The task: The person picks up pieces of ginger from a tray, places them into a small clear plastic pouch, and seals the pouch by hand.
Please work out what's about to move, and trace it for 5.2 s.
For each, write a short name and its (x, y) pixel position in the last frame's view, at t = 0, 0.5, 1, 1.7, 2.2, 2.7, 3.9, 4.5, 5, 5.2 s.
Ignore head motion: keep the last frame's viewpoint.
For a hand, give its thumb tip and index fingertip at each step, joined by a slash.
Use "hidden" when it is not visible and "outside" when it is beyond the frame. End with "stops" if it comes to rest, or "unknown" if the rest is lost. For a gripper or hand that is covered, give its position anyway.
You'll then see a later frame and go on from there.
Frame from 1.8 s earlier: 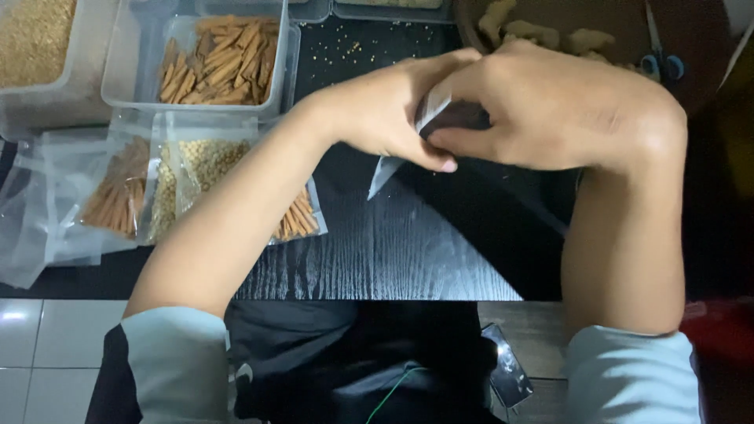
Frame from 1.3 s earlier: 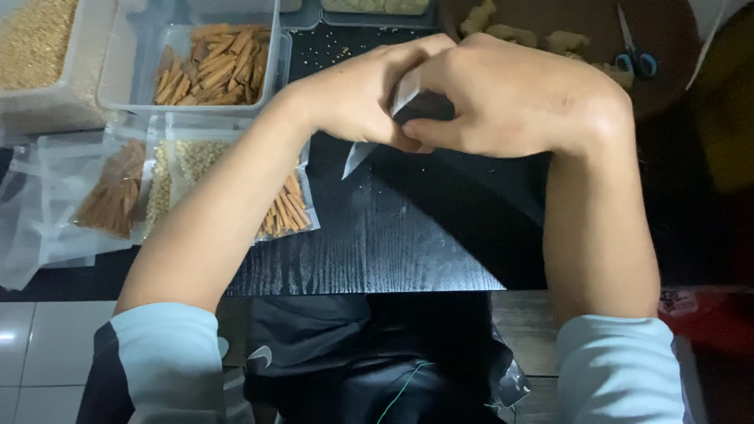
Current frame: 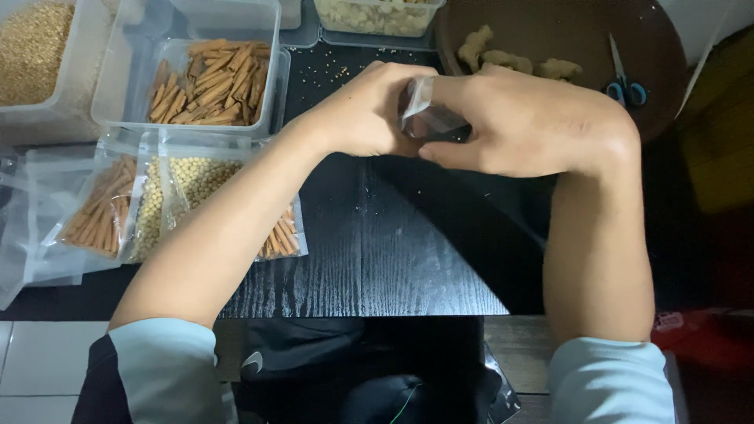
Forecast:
small clear zip pouch: (417, 112) (414, 114) (414, 80) (432, 80) (450, 72) (449, 90) (467, 92) (443, 64) (450, 47) (440, 59)
left hand: (422, 154)/(424, 123) (443, 166)/(459, 118) (446, 106)/(454, 66) (467, 99)/(446, 76) (477, 96)/(473, 64) (477, 113)/(472, 77) (460, 129)/(483, 63) (469, 94)/(466, 57) (473, 82)/(465, 56) (460, 98)/(460, 62)
right hand: (428, 154)/(452, 142) (427, 160)/(430, 143) (498, 42)/(488, 9) (496, 117)/(499, 97) (485, 72)/(482, 57) (477, 77)/(490, 80) (468, 128)/(463, 115) (547, 45)/(544, 24) (492, 47)/(486, 18) (460, 96)/(450, 77)

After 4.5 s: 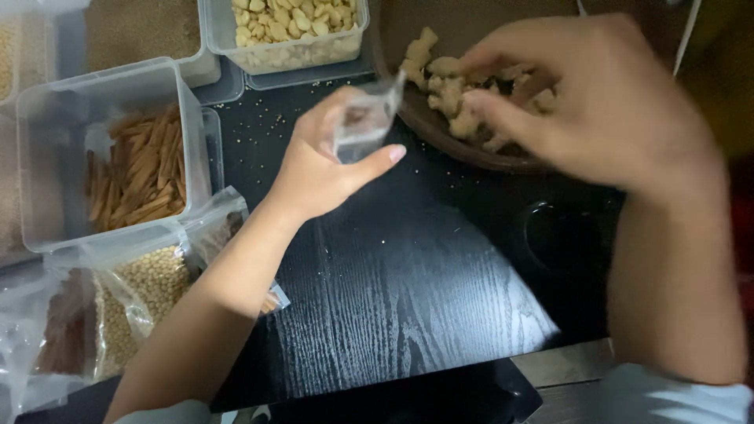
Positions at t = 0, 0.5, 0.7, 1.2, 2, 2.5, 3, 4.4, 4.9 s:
small clear zip pouch: (363, 125) (352, 130) (349, 136) (349, 123) (347, 128) stops
short tapered ginger piece: (532, 92) (532, 92) (532, 92) (532, 92) (532, 92) (524, 87) (527, 96) hidden (526, 123)
left hand: (400, 154)/(389, 110) (397, 147)/(382, 118) (391, 160)/(378, 124) (391, 139)/(361, 129) (387, 144)/(364, 121) (386, 144)/(361, 116) (386, 146)/(362, 120) (385, 145)/(364, 121) (384, 148)/(361, 129)
right hand: (470, 99)/(466, 66) (392, 136)/(371, 112) (375, 185)/(357, 170) (426, 67)/(411, 56) (521, 94)/(537, 37) (561, 136)/(539, 69) (520, 103)/(517, 60) (429, 74)/(440, 38) (439, 58)/(442, 41)

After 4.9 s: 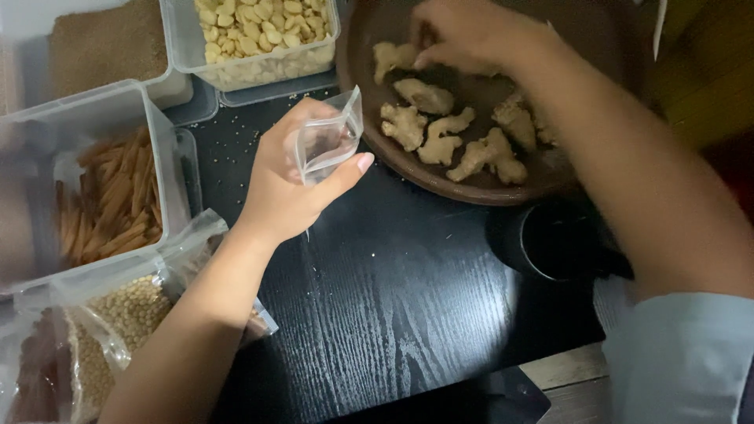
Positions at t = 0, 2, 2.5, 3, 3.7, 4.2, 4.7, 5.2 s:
small clear zip pouch: (325, 144) (318, 161) (326, 154) (314, 181) (296, 202) (310, 195) (307, 199) (326, 160)
thick ginger piece: hidden (403, 37) (402, 54) (331, 108) (287, 231) (297, 231) (306, 222) (314, 215)
slender knobbed ginger piece: (396, 58) (425, 48) stops
left hand: (367, 159)/(342, 141) (308, 167)/(358, 136) (332, 165)/(356, 131) (331, 175)/(375, 131) (308, 190)/(381, 147) (303, 199)/(374, 150) (310, 200)/(373, 132) (357, 171)/(352, 153)
right hand: (419, 64)/(420, 46) outside (445, 14)/(451, 15) (376, 87)/(396, 47) (325, 227)/(301, 185) (343, 177)/(346, 208) (329, 198)/(318, 193) (443, 137)/(427, 78)

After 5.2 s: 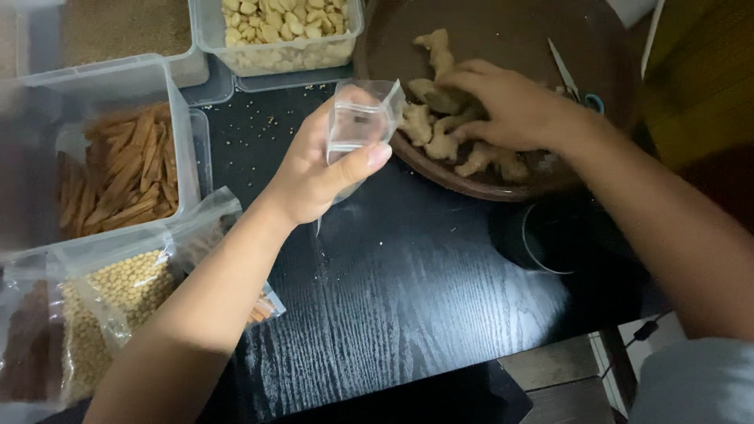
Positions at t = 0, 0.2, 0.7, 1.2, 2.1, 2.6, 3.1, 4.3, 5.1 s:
slender knobbed ginger piece: (437, 51) (437, 51) (437, 51) (437, 51) (437, 51) (437, 51) (437, 51) (426, 38) (460, 62)
oblong ginger piece: (431, 94) (430, 94) (490, 52) stops
curved ginger piece: (444, 138) (444, 138) (444, 138) (450, 143) (495, 21) stops
short tapered ginger piece: (518, 124) (518, 124) (518, 124) (508, 101) (494, 68) (496, 90) stops
rough lumpy ginger piece: (553, 128) (553, 128) (553, 128) (553, 128) (553, 128) (544, 129) hidden hidden (548, 64)
right hand: (453, 134)/(440, 79) (442, 122)/(440, 93) (504, 76)/(506, 47) (462, 157)/(455, 130) (527, 69)/(521, 45) (546, 143)/(539, 108) (455, 94)/(470, 51) (448, 38)/(443, 34) (506, 176)/(489, 142)

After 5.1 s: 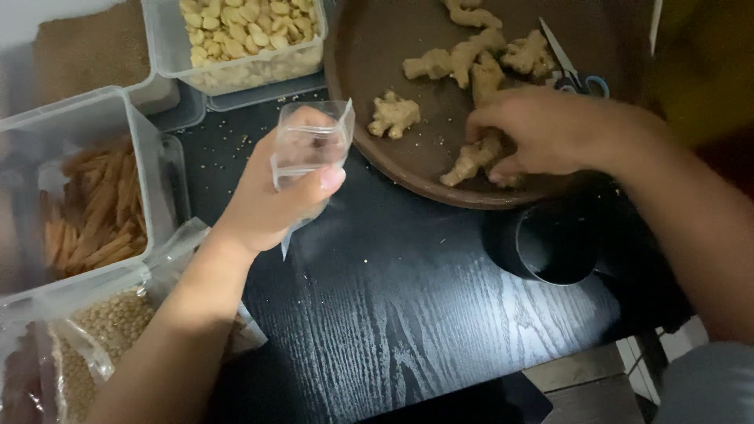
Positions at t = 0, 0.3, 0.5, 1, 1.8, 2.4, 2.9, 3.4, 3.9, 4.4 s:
small clear zip pouch: (310, 163) (310, 161) (308, 162) (301, 177) (304, 200) (307, 211) (298, 226) (297, 229) (303, 230) (297, 250)
thick ginger piece: (309, 212) (311, 212) (309, 210) (299, 219) (299, 242) (296, 243) (289, 252) (292, 256) (297, 261) (294, 268)
large branched ginger piece: (481, 157) (459, 80) (455, 41) (442, 64) (420, 103) (281, 176) (196, 275) (165, 299) (184, 304) (181, 332)
left hand: (340, 171)/(336, 160) (339, 172)/(336, 164) (339, 172)/(336, 160) (306, 195)/(342, 160) (255, 195)/(357, 169) (269, 209)/(363, 175) (255, 225)/(371, 171) (254, 218)/(364, 196) (249, 205)/(368, 200) (259, 217)/(366, 214)
right hand: (495, 182)/(475, 145) (477, 91)/(467, 60) (454, 22)/(496, 8) (414, 147)/(403, 105) (452, 67)/(451, 62) (373, 95)/(376, 76) (310, 166)/(312, 168) (313, 176)/(297, 182) (315, 183)/(302, 179) (308, 193)/(336, 219)

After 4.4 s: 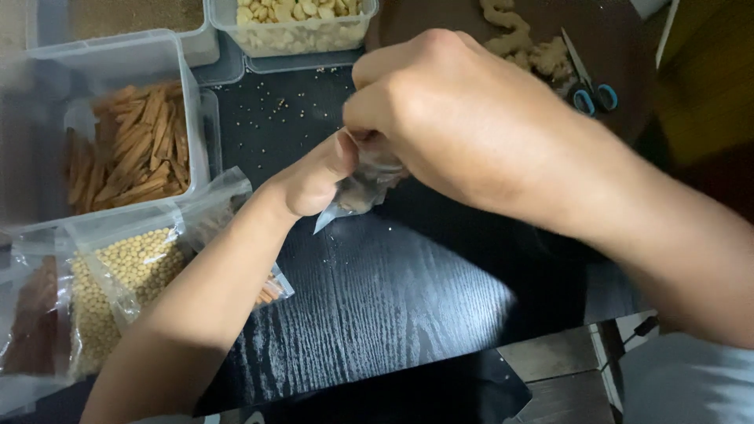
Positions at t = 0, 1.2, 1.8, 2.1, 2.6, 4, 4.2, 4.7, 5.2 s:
small clear zip pouch: (365, 179) (356, 169) (387, 141) (383, 147) (376, 162) (348, 204) (340, 200) (338, 194) (325, 192)
thick ginger piece: (357, 198) (357, 191) (385, 187) (377, 196) (364, 195) (344, 251) (335, 248) (339, 238) (330, 239)
large branched ginger piece: (377, 159) (363, 156) (390, 156) (379, 164) (382, 166) (337, 216) (329, 212) (336, 202) (328, 201)
left hand: (344, 139)/(419, 161) (381, 163)/(415, 108) (394, 132)/(401, 151) (390, 126)/(412, 141) (385, 131)/(391, 107) (308, 175)/(312, 174) (306, 174)/(311, 170) (295, 170)/(306, 171) (285, 167)/(266, 194)
right hand: (384, 126)/(412, 148) (372, 145)/(353, 141) (391, 108)/(401, 66) (389, 106)/(404, 81) (374, 105)/(385, 100) (332, 164)/(344, 171) (329, 163)/(338, 168) (347, 148)/(368, 150) (355, 140)/(345, 140)

